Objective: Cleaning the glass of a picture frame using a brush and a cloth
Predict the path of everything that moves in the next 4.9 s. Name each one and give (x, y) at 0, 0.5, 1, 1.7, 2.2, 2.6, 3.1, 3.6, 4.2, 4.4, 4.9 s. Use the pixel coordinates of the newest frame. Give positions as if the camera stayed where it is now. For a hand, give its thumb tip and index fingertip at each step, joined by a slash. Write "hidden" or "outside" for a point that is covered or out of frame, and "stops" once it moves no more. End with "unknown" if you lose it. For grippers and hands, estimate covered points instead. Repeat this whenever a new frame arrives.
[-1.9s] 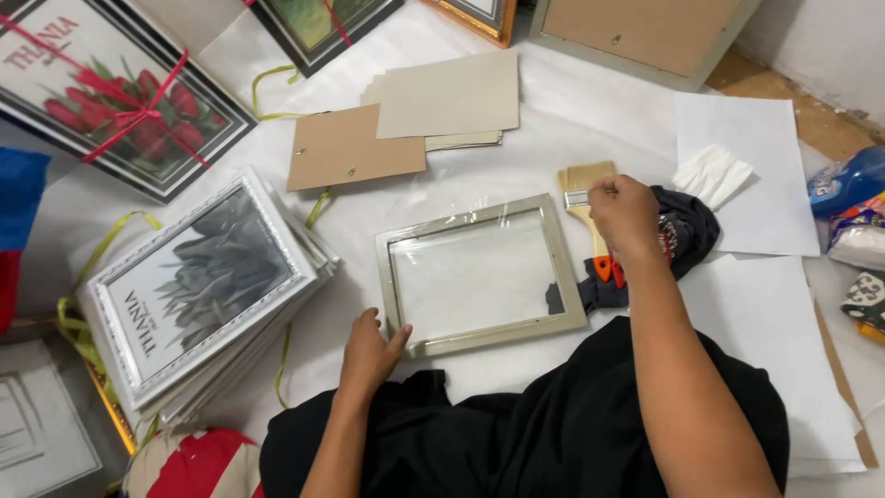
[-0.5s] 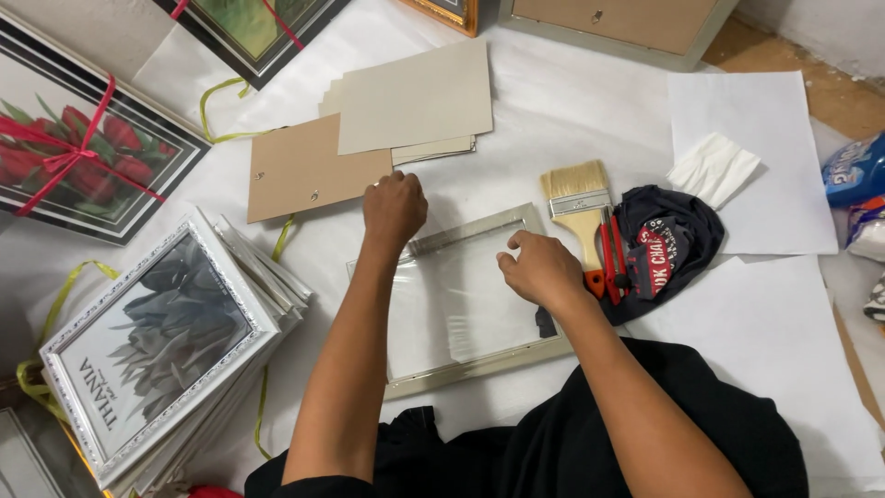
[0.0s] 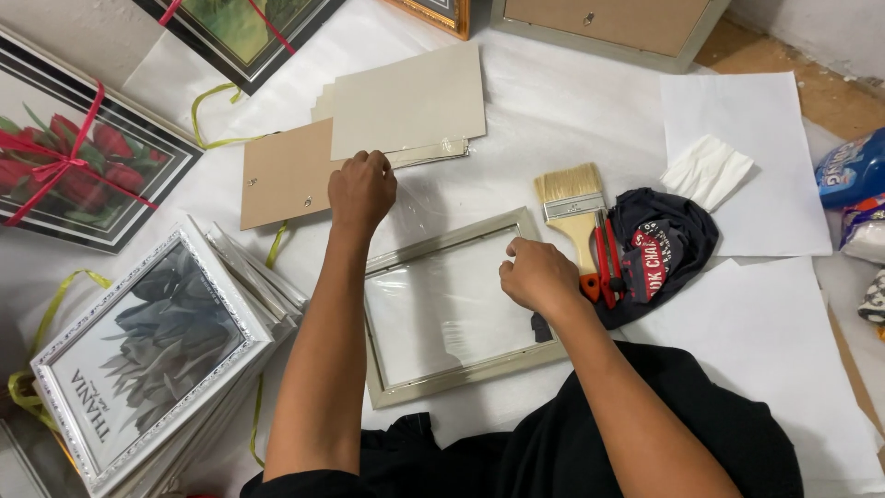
wide paintbrush with orange-tipped handle: (575, 221) (575, 221) (575, 221) (573, 215) (577, 216) (570, 215) (572, 216) (564, 211) (543, 224) (520, 248) (460, 360)
clear plastic wrap: (426, 191) (423, 189) (412, 208) (388, 229) (409, 219) (420, 215) (390, 199) (386, 215) stops
left hand: (384, 176)/(381, 172) (382, 171)/(378, 171) (382, 237)/(365, 202) (350, 272)/(337, 259) (376, 220)/(354, 217) (373, 205)/(369, 208) (322, 202)/(317, 206) (358, 278)/(314, 250) (398, 385)/(319, 349) (388, 380)/(318, 347) (377, 363)/(322, 343)
right hand: (511, 266)/(516, 256) (515, 276)/(514, 277) (532, 265)/(542, 261) (552, 268)/(568, 248) (549, 264)/(566, 250) (541, 261)/(559, 250) (540, 262)/(559, 248) (544, 256)/(548, 246) (509, 271)/(533, 223) (501, 273)/(502, 258) (467, 368)/(467, 352)

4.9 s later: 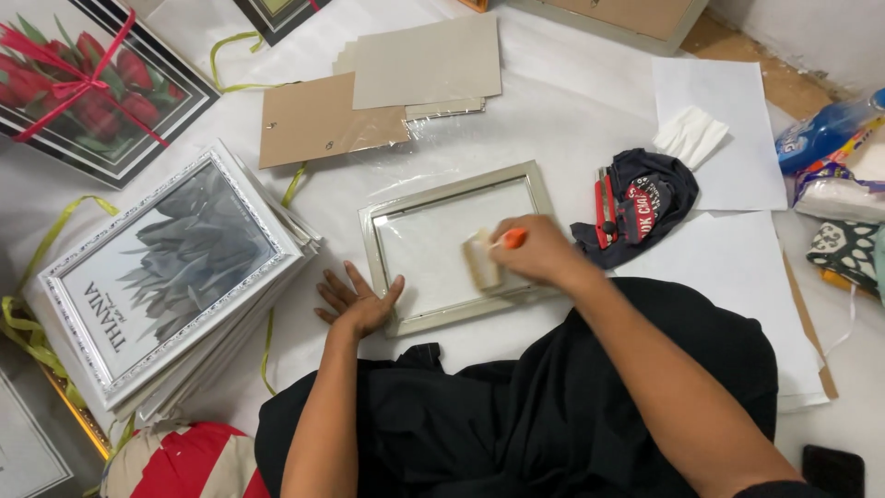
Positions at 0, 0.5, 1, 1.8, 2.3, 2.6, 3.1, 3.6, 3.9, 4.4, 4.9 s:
wide paintbrush with orange-tipped handle: (489, 253) (451, 265) (441, 266) (483, 215) (505, 205) (479, 238) (401, 231) (510, 219) (465, 271) (540, 236) (417, 247)
right hand: (499, 254)/(496, 246) (466, 277)/(457, 259) (461, 277)/(453, 258) (491, 214)/(489, 203) (517, 192)/(512, 188) (494, 233)/(487, 225) (406, 225)/(403, 219) (517, 217)/(510, 210) (473, 276)/(465, 270) (543, 229)/(540, 223) (426, 248)/(421, 238)

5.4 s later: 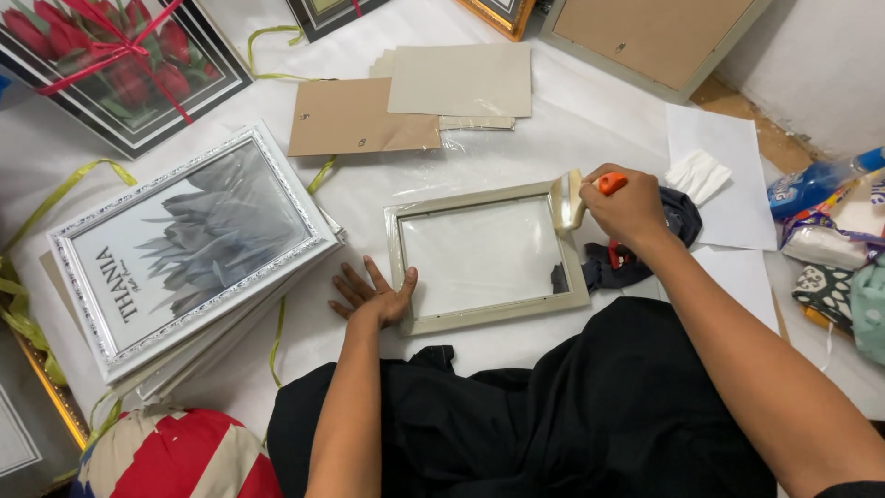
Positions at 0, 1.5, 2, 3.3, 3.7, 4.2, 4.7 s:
wide paintbrush with orange-tipped handle: (578, 196) (452, 289) (551, 259) (548, 207) (465, 271) (587, 196) (615, 191)
right hand: (589, 195)/(584, 186) (465, 289)/(460, 278) (563, 253)/(560, 245) (565, 198)/(560, 193) (477, 269)/(473, 260) (593, 209)/(593, 203) (638, 236)/(611, 213)

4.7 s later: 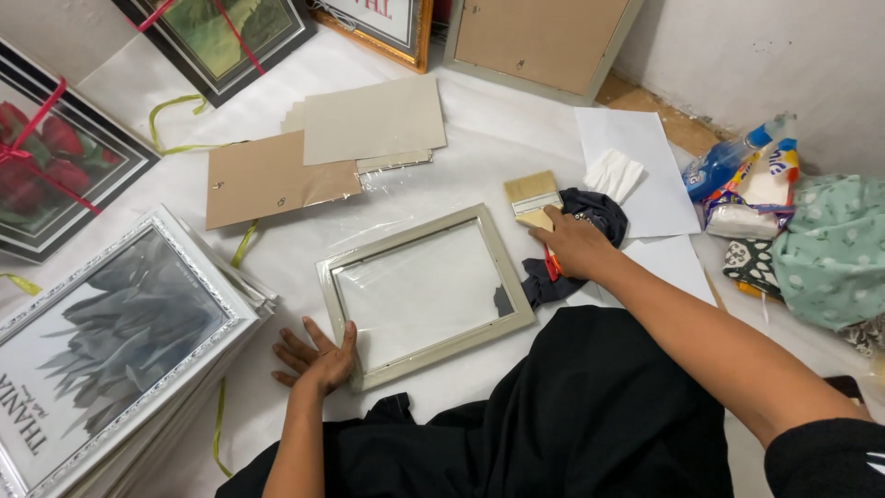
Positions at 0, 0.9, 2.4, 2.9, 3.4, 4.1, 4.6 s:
white folded tissue cloth: (613, 174) (572, 133) (421, 264) (426, 299) (434, 303) (432, 302) (463, 309)
left hand: (353, 320)/(303, 320) (356, 313)/(308, 314) (403, 277)/(405, 288) (408, 308)/(412, 315) (413, 315)/(419, 318) (349, 348)/(323, 328) (352, 321)/(326, 306)
right hand: (565, 251)/(537, 233) (566, 185)/(565, 143) (451, 266)/(435, 245) (427, 296)/(424, 280) (435, 281)/(431, 278) (396, 346)/(409, 302) (403, 334)/(443, 298)

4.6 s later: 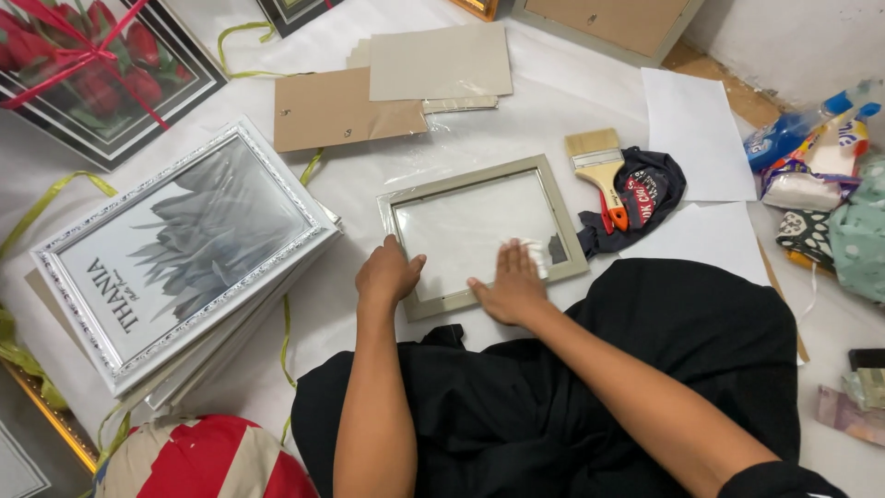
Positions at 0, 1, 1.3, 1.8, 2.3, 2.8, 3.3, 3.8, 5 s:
white folded tissue cloth: (524, 259) (424, 225) (482, 213) (516, 201) (433, 246) (545, 247) (487, 258) (546, 251) (532, 233)
left hand: (420, 258)/(391, 244) (398, 253)/(386, 253) (400, 253)/(386, 255) (398, 251)/(383, 247) (399, 252)/(380, 243) (405, 259)/(385, 247) stops
right hand: (466, 277)/(503, 248) (411, 261)/(408, 230) (473, 249)/(468, 212) (482, 227)/(501, 198) (432, 286)/(418, 249) (518, 271)/(532, 237) (474, 283)/(471, 249) (527, 278)/(531, 248) (522, 257)/(513, 226)

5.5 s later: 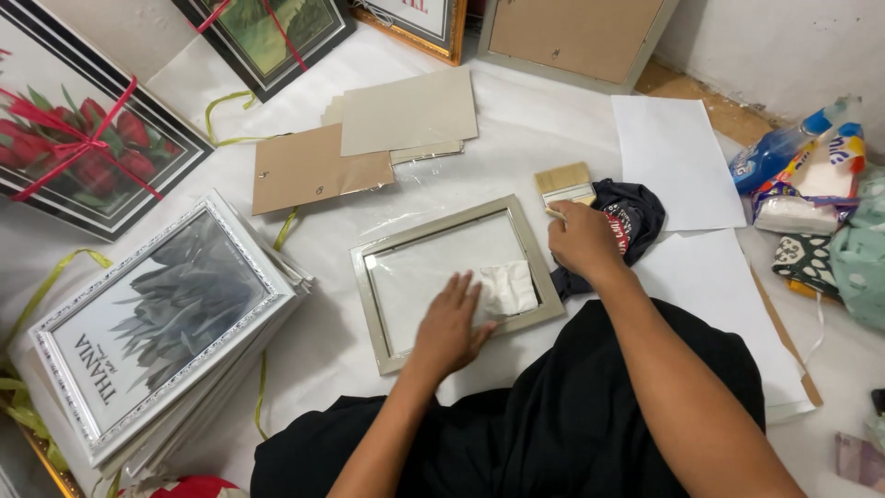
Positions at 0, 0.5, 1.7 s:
white folded tissue cloth: (505, 288) (495, 256) (468, 260)
left hand: (494, 324)/(478, 284) (533, 272)/(497, 244) (511, 272)/(463, 256)
right hand: (558, 223)/(545, 210) (557, 215)/(535, 203) (520, 293)/(524, 293)

